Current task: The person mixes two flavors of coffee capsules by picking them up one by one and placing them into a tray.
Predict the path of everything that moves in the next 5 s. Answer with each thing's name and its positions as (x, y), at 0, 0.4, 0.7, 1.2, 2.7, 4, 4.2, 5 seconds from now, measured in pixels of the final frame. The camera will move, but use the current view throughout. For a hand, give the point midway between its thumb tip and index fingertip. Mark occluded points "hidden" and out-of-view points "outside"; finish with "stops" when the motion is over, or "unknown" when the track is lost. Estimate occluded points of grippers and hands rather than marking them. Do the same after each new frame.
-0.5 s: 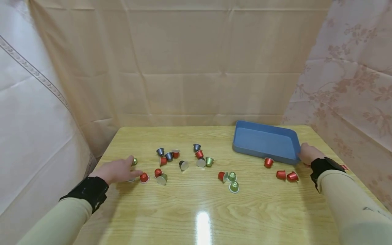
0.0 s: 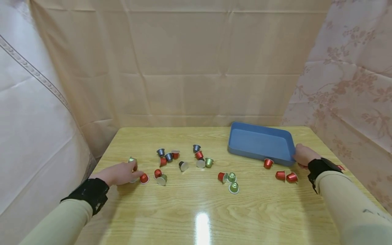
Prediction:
blue rectangular tray: (262, 144) (257, 144) (252, 145) (247, 147) (236, 151) (227, 154) (225, 155) (224, 156)
red coffee capsule: (134, 178) (135, 174) (136, 171) (138, 163) (165, 139) (195, 142) (198, 143) (205, 151)
left hand: (140, 174) (139, 176) (140, 176) (142, 165) (171, 142) (199, 144) (202, 145) (206, 153)
right hand: (296, 154) (291, 155) (287, 156) (281, 157) (270, 159) (264, 166) stops

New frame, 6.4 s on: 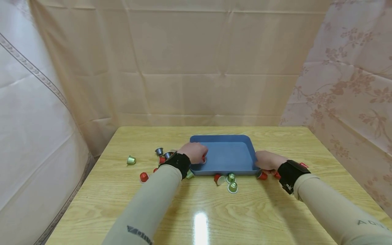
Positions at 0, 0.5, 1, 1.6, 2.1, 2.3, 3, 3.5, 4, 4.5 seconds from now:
dark blue coffee capsule: (190, 148) (190, 148) (190, 148) (190, 148) (190, 148) (186, 148) hidden hidden (182, 154) (181, 153)
left hand: (203, 159) (203, 157) (196, 149) (183, 146) (186, 148) (187, 148) (187, 150) (183, 153) stops

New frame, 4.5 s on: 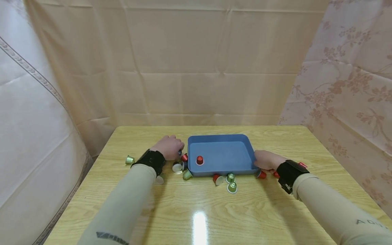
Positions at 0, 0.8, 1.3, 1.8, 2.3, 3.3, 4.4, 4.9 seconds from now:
dark blue coffee capsule: (180, 152) (181, 140) (188, 134) (198, 139) (208, 144) (211, 156) stops
left hand: (180, 154) (183, 142) (189, 136) unknown

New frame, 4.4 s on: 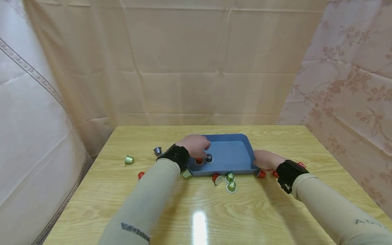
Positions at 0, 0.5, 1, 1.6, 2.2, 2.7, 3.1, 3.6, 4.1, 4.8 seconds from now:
red coffee capsule: (184, 158) (184, 158) (184, 158) (184, 158) (184, 155) (183, 153) (182, 155) hidden hidden (179, 139)
left hand: (206, 154) (198, 150) (188, 150) (186, 156) (187, 158) (186, 156) (183, 158) (183, 153) (181, 146) (182, 140)

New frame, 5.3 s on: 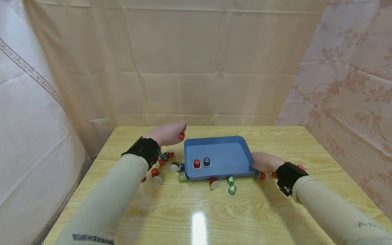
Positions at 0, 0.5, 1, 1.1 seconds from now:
red coffee capsule: (182, 136) (188, 138) (197, 143) (198, 145)
left hand: (184, 136) (190, 140) (197, 144) (198, 145)

